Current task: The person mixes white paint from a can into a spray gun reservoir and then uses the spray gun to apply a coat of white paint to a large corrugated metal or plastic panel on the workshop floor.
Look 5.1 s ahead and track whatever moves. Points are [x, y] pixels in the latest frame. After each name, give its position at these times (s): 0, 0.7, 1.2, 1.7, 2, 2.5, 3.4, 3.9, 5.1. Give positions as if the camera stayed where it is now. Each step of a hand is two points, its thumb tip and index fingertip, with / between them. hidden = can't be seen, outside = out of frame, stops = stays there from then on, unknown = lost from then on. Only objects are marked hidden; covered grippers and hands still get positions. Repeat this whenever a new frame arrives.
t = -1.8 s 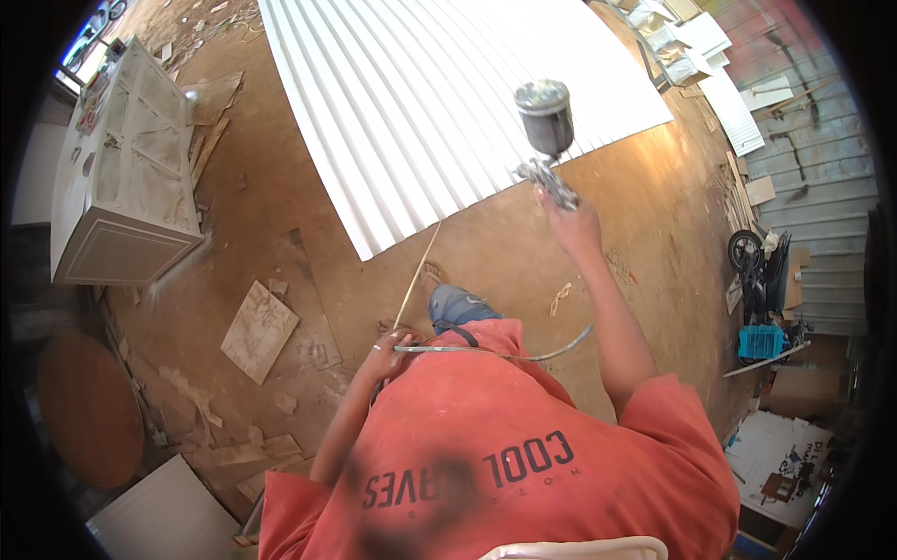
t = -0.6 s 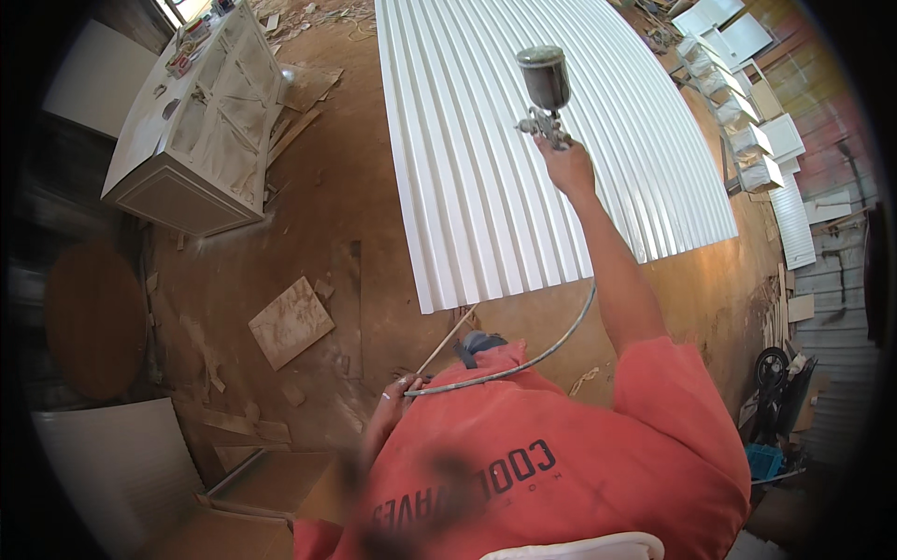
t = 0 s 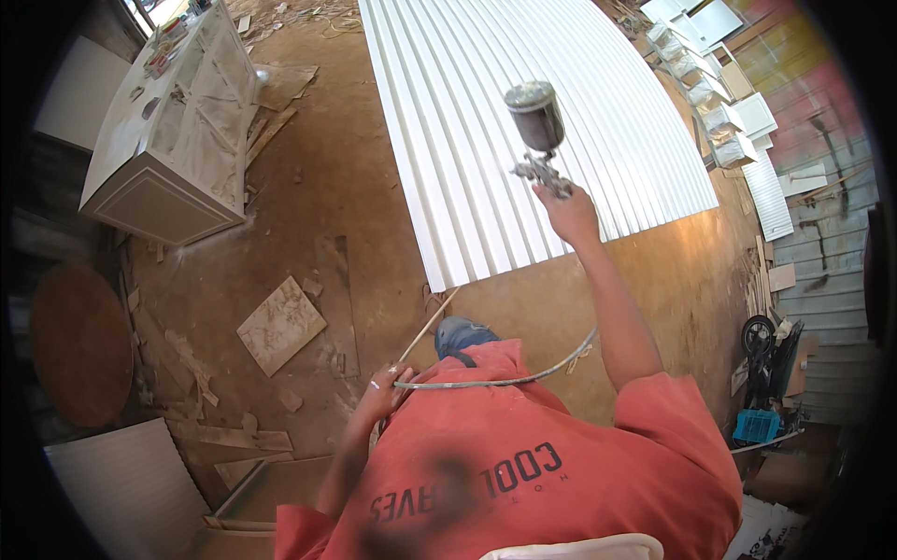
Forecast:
metal spray gun with paint cup: [541, 153] outside [499, 91] [564, 283] [514, 166] [441, 14] [514, 219] [484, 218] [424, 55]
long thin air hose: [512, 382] [469, 197] [481, 349] [451, 432] [438, 389] [440, 227] [426, 421] [392, 402] [326, 176]
left hand: [410, 374]/[412, 373] [412, 349]/[413, 355] [382, 362]/[380, 358] [364, 364]/[368, 363] [344, 348]/[347, 348] [341, 321]/[342, 319] [332, 337]/[338, 333] [321, 325]/[322, 319] [285, 211]/[290, 209]
right hand: [535, 188]/[554, 189] [442, 11]/[467, 23] [487, 118]/[510, 124] [542, 316]/[557, 320] [494, 193]/[517, 200] [426, 32]/[450, 43] [486, 254]/[511, 260] [456, 254]/[485, 263] [395, 69]/[411, 86]

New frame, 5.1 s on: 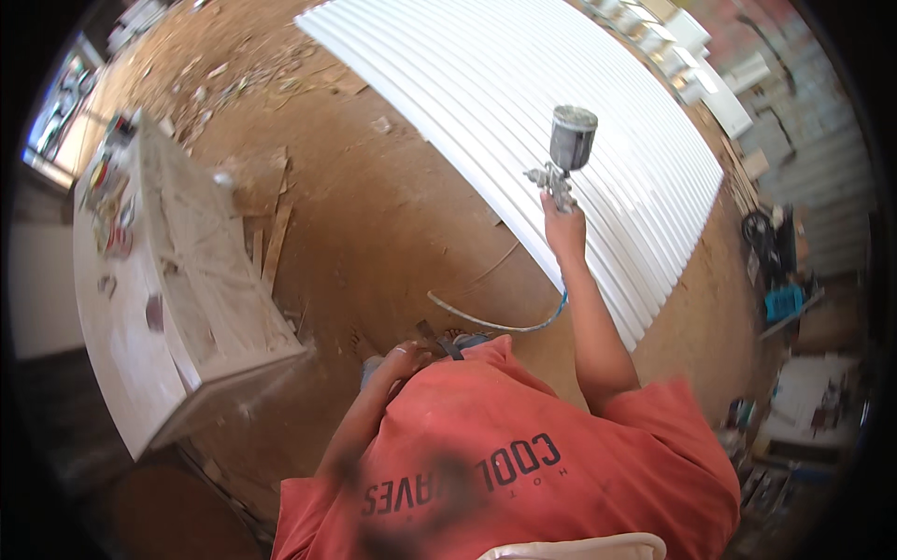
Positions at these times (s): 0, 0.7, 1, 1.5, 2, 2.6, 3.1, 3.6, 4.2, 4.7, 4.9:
metal spray gun with paint cup: [563, 169] [561, 303] [477, 215] [564, 366] [569, 421] [426, 215] [502, 345] [524, 332] [355, 83] [310, 31] [324, 42]
long thin air hose: [519, 329] [438, 378] [409, 339] [433, 387] [439, 420] [390, 322] [421, 357] [419, 380] [341, 183] [319, 111] [320, 119]
left hand: [428, 355]/[424, 348] [331, 356]/[329, 357] [314, 355]/[311, 358] [318, 338]/[315, 337] [324, 329]/[322, 326] [305, 351]/[303, 352] [311, 347]/[309, 346] [315, 335]/[315, 336] [287, 330]/[286, 331] [281, 274]/[283, 282] [272, 242]/[274, 249]
right hand: [545, 195]/[552, 204] [524, 313]/[527, 321] [446, 241]/[453, 253] [528, 363]/[524, 367] [543, 411]/[538, 413] [405, 250]/[418, 258] [474, 360]/[482, 366] [483, 341]/[488, 349] [337, 109]/[349, 118] [297, 52]/[308, 58] [309, 63]/[320, 71]

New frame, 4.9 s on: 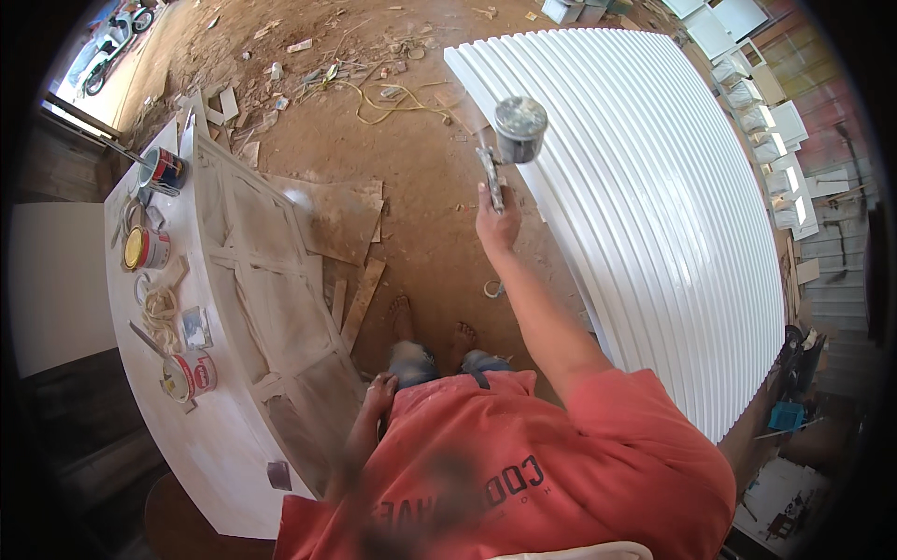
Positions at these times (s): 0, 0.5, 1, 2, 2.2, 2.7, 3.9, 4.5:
metal spray gun with paint cup: [505, 154] [551, 288] [451, 138] [591, 368] [575, 272] [628, 342] [692, 306] [694, 225]
long thin air hose: [492, 293] [486, 316] [486, 329] [484, 356] [482, 347] [495, 420] [545, 396] [583, 346]
left hand: [394, 378]/[391, 376] [385, 329]/[379, 329] [359, 334]/[363, 337] [372, 306]/[372, 304] [368, 306]/[362, 307] [367, 312]/[362, 311] [408, 314]/[407, 312] [528, 369]/[519, 361]
right hand: [481, 187]/[492, 199] [517, 312]/[525, 320] [433, 171]/[447, 178] [549, 368]/[547, 376] [531, 294]/[533, 302] [588, 345]/[583, 352] [662, 304]/[649, 318] [664, 232]/[649, 249]

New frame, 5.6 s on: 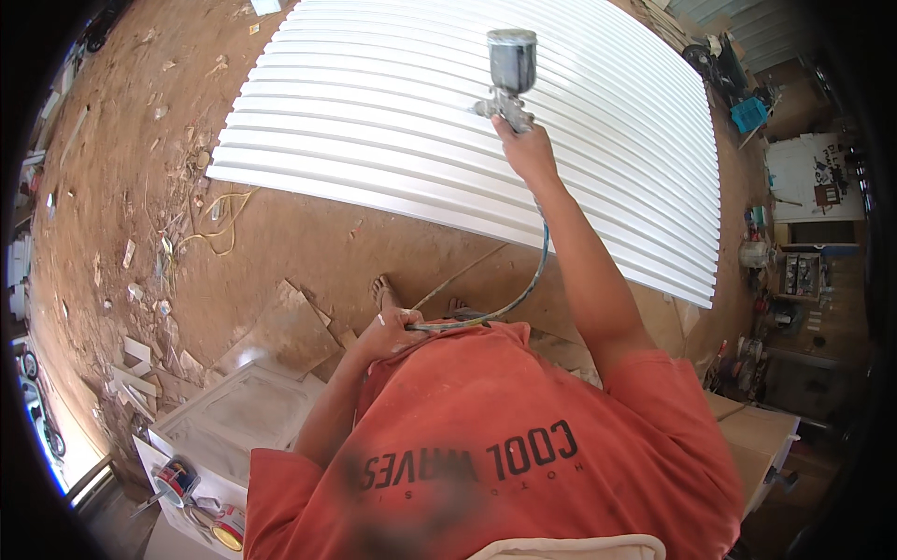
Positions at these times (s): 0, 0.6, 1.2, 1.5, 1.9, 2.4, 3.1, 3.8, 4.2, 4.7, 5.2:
metal spray gun with paint cup: [510, 92] [381, 38] [533, 131] [352, 62] [301, 78] [587, 171] [552, 106] [653, 167] [693, 177] [558, 75] [637, 107]
long thin air hose: [527, 291] [466, 260] [530, 318] [454, 261] [441, 272] [519, 337] [545, 299] [609, 309] [620, 302] [582, 280] [615, 281]
left hand: [428, 334]/[413, 337] [423, 322]/[410, 332] [419, 321]/[418, 316] [408, 323]/[402, 324] [410, 323]/[404, 324] [414, 316]/[410, 313] [447, 312]/[440, 309] [519, 304]/[507, 307] [503, 289]/[486, 302] [471, 304]/[458, 330] [507, 277]/[487, 304]
right hand: [495, 120]/[508, 136] [373, 69]/[399, 94] [512, 161]/[524, 169] [344, 97]/[373, 107] [303, 117]/[332, 118] [564, 189]/[561, 215] [539, 132]/[544, 151] [640, 181]/[641, 203] [675, 185]/[671, 204] [552, 101]/[556, 122] [622, 121]/[625, 141]

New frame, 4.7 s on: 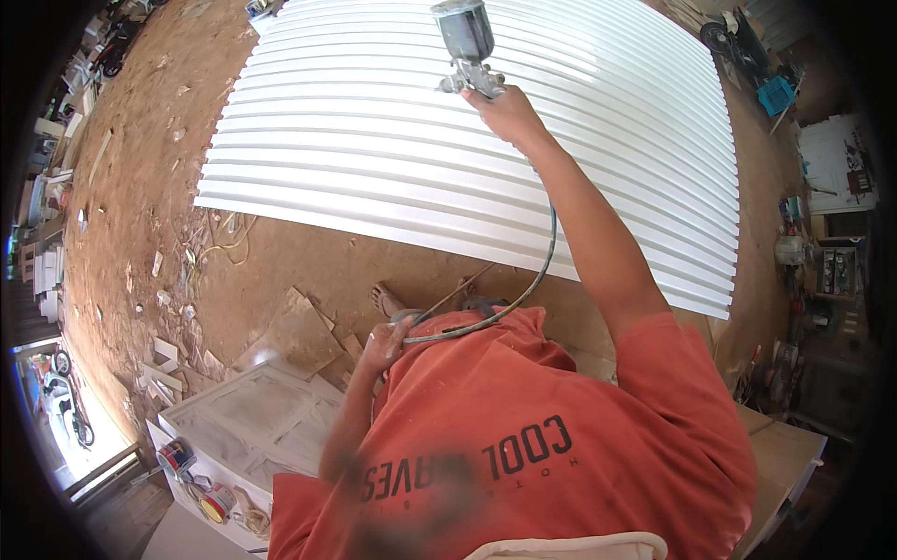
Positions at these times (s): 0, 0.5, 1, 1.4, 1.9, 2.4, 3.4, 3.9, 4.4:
metal spray gun with paint cup: [472, 62] [596, 80] [497, 40] [458, 2] [586, 40] [544, 22] [705, 318] [708, 364] [753, 310]
long thin air hose: [526, 294] [573, 294] [545, 275] [523, 246] [568, 256] [543, 250] [596, 390] [661, 444] [743, 352]
left hand: [410, 318]/[402, 343] [441, 291]/[425, 318] [433, 294]/[421, 318] [433, 293]/[427, 319] [447, 285]/[435, 305] [447, 291]/[439, 307] [436, 317]/[431, 310] [549, 346]/[546, 340] [609, 343]/[599, 337]
right hand: [466, 93]/[486, 114] [575, 100]/[589, 123] [488, 66]/[505, 91] [446, 31]/[469, 46] [563, 57]/[575, 70] [529, 43]/[532, 56] [677, 319]/[669, 321] [691, 381]/[683, 382] [749, 334]/[747, 334]

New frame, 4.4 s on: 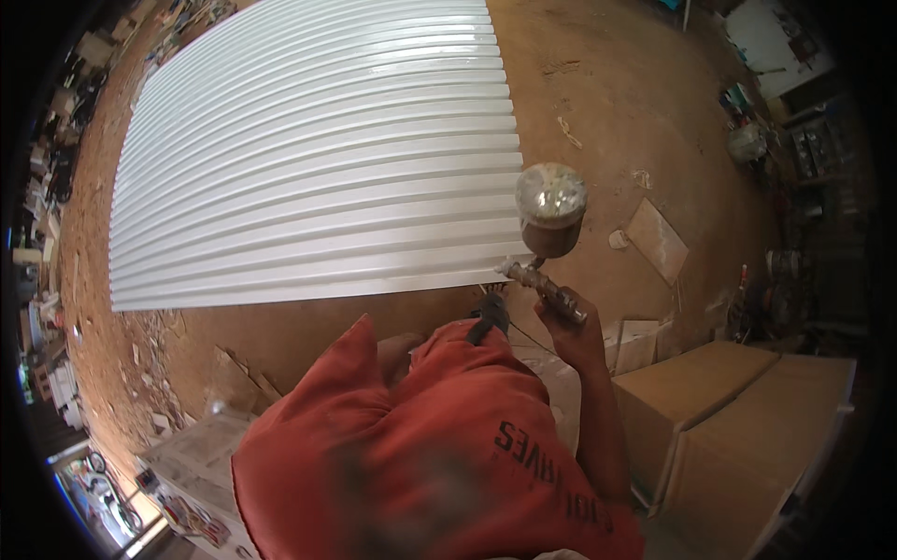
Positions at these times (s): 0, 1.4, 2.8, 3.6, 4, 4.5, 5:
metal spray gun with paint cup: [541, 258] [598, 8] outside outside outside [173, 26] [114, 90]
long thin air hose: [533, 340] [645, 61] outside outside outside [194, 4] hidden
left hand: [435, 341]/[430, 335] [618, 29]/[602, 40] outside outside outside [178, 18]/[180, 21] [138, 75]/[134, 82]
right hand: [538, 305]/[543, 304] [614, 25]/[605, 30] outside outside outside [221, 13]/[226, 13] [117, 75]/[108, 82]

